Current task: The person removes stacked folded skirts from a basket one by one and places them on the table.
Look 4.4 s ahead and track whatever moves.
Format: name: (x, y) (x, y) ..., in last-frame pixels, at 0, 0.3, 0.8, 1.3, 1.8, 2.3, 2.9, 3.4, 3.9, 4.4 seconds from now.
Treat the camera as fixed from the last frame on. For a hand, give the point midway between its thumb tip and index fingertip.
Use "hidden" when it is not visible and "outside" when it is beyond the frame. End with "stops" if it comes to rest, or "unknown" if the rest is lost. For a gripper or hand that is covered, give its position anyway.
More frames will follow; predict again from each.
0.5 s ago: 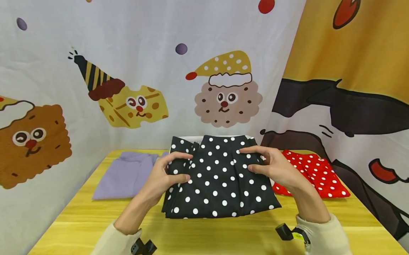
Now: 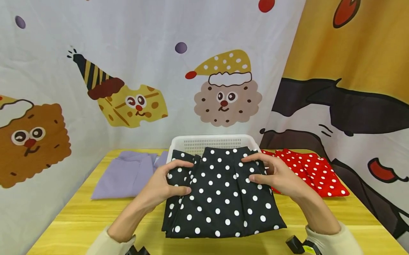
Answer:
black polka-dot folded skirt: (221, 193) (222, 200) (224, 206) (224, 210) (225, 222) (223, 230) (218, 229) stops
left hand: (193, 178) (194, 184) (196, 189) (196, 196) (195, 214) (192, 230) (187, 227) (185, 227) (186, 211) unknown
right hand: (247, 171) (248, 176) (250, 181) (251, 185) (257, 205) (254, 223) (248, 220) (251, 221) (250, 212) unknown

